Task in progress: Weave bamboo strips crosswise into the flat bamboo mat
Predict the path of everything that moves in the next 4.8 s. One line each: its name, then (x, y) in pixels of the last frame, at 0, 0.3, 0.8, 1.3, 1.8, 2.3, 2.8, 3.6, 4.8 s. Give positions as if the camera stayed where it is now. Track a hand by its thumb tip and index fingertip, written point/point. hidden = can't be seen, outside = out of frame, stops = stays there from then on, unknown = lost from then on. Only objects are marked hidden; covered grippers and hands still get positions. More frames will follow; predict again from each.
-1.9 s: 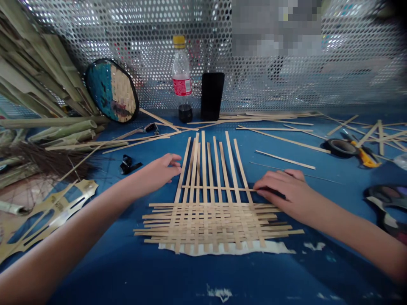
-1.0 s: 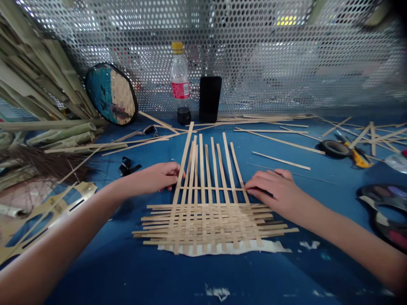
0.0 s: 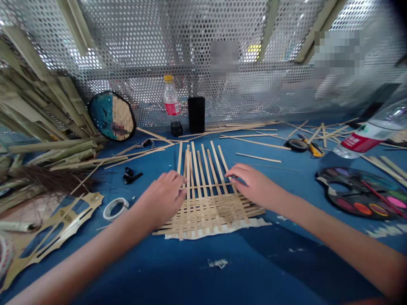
thin bamboo strip: (203, 186) (203, 187) (204, 192) (204, 194) (201, 190) (200, 193) (201, 193) stops
left hand: (186, 188)/(185, 184) (200, 196)/(194, 188) (198, 198)/(194, 197) (197, 198)/(195, 199) (200, 205)/(198, 193) (197, 199)/(196, 199) (195, 199)/(195, 202) (192, 206)/(192, 195) (198, 205)/(197, 194)
right hand: (230, 180)/(224, 181) (210, 192)/(212, 189) (214, 192)/(214, 195) (215, 192)/(215, 196) (209, 199)/(206, 197) (204, 196)/(204, 199) (203, 198)/(205, 201) (214, 193)/(212, 194) (221, 181)/(213, 190)

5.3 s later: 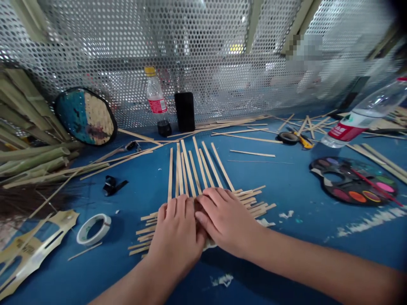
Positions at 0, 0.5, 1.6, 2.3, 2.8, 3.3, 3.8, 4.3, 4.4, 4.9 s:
long flat bamboo strip: (240, 132) (240, 132) (240, 132) (240, 132) (240, 132) (240, 132) (240, 132) (240, 132) (239, 133) (253, 162)
left hand: (196, 218)/(195, 202) (194, 218)/(197, 210) (198, 232)/(198, 199) (194, 222)/(189, 208) (194, 222)/(184, 218) (177, 204)/(181, 188) (210, 244)/(209, 206) (210, 249)/(208, 208) (211, 251)/(209, 208) (190, 188)/(196, 184)
right hand: (198, 213)/(198, 208) (197, 210)/(200, 210) (202, 226)/(193, 200) (211, 206)/(213, 202) (211, 206)/(212, 203) (218, 189)/(211, 195) (211, 187)/(223, 197) (222, 135)/(221, 136) (222, 133)/(221, 134) (212, 144)/(216, 146)

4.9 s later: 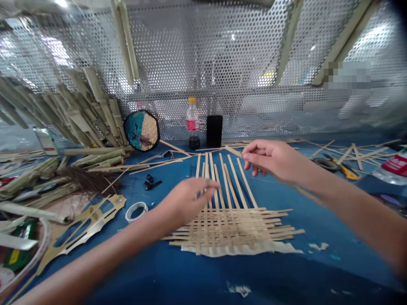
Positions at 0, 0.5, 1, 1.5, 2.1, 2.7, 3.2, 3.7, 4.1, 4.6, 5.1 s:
long flat bamboo strip: (277, 176) (287, 216) (251, 212) (247, 214) (241, 213) (241, 212) (238, 207) (239, 198) (240, 186) (247, 177) (245, 169)
left hand: (217, 190)/(221, 189) (243, 137)/(238, 133) (247, 155)/(245, 150) (244, 161)/(242, 160) (246, 159)/(245, 160) (242, 164)/(241, 164) (244, 161)/(241, 164) (244, 162)/(241, 164) (243, 167)/(236, 169) (246, 159)/(239, 163) (242, 164)/(234, 166)
right hand: (240, 156)/(242, 159) (248, 158)/(253, 159) (247, 153)/(251, 162) (246, 159)/(251, 167) (247, 158)/(251, 164) (245, 157)/(248, 164) (247, 152)/(250, 160) (244, 158)/(247, 163) (249, 150)/(251, 157) (244, 158)/(250, 167) (241, 162)/(244, 169)

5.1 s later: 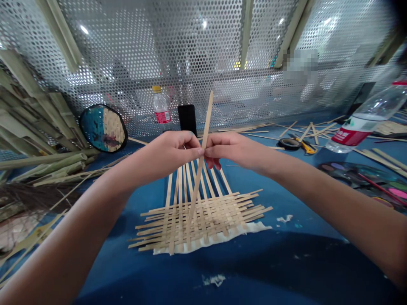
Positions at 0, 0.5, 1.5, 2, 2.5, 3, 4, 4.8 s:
long flat bamboo strip: (202, 158) (207, 153) (211, 146) (215, 143) (218, 142) (227, 108) (219, 101) (234, 98)
thin bamboo sliver: hidden hidden hidden (203, 71) (201, 80) (254, 89) (275, 165) (99, 151)
left hand: (205, 153)/(199, 157) (206, 144)/(203, 151) (213, 146)/(210, 154) (210, 112)/(217, 126) (210, 120)/(204, 125) (212, 171)/(205, 182) (208, 154)/(204, 158) (101, 176)/(82, 202)
right hand: (204, 152)/(207, 158) (211, 146)/(217, 153) (210, 143)/(215, 149) (213, 143)/(218, 143) (216, 137)/(219, 142) (223, 120)/(226, 129) (207, 149)/(213, 154) (233, 130)/(234, 127)

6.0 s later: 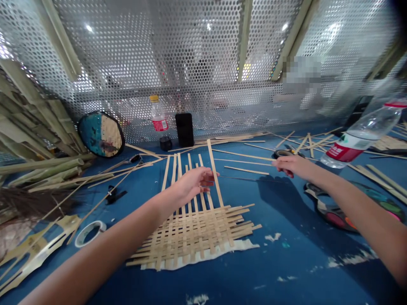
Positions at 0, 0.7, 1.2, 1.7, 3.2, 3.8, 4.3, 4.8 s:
long flat bamboo strip: (248, 163) (240, 190) (239, 192) (239, 193) (229, 194) (226, 195) stops
left hand: (212, 169)/(218, 176) (209, 170)/(210, 168) (207, 170)/(205, 167) (206, 173)/(203, 174) (203, 182)/(206, 186) (207, 177)/(204, 173) (209, 182)/(203, 170) (186, 184)/(190, 178)
right hand: (270, 162)/(281, 171) (261, 178)/(274, 183) (262, 183)/(275, 187) (262, 187)/(271, 191) (252, 189)/(262, 193) (247, 189)/(263, 194) stops

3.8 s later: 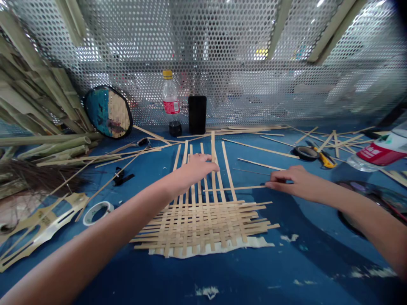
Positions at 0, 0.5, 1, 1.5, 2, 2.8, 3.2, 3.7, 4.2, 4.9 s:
long flat bamboo strip: (238, 188) (237, 188) (237, 189) (227, 190) (222, 189) (221, 190) (221, 190) (221, 191) (215, 189) (215, 189)
left hand: (222, 167)/(217, 162) (226, 173)/(217, 159) (197, 173)/(202, 167) (198, 173)/(204, 177) (196, 176)/(201, 168) unknown
right hand: (263, 184)/(279, 191) (265, 186)/(279, 192) (263, 186)/(280, 192) (252, 185)/(261, 192) (246, 187)/(256, 194) (246, 189)/(255, 196) (248, 190)/(256, 197) (247, 190)/(256, 197) (239, 186)/(247, 193) (247, 187)/(251, 189)

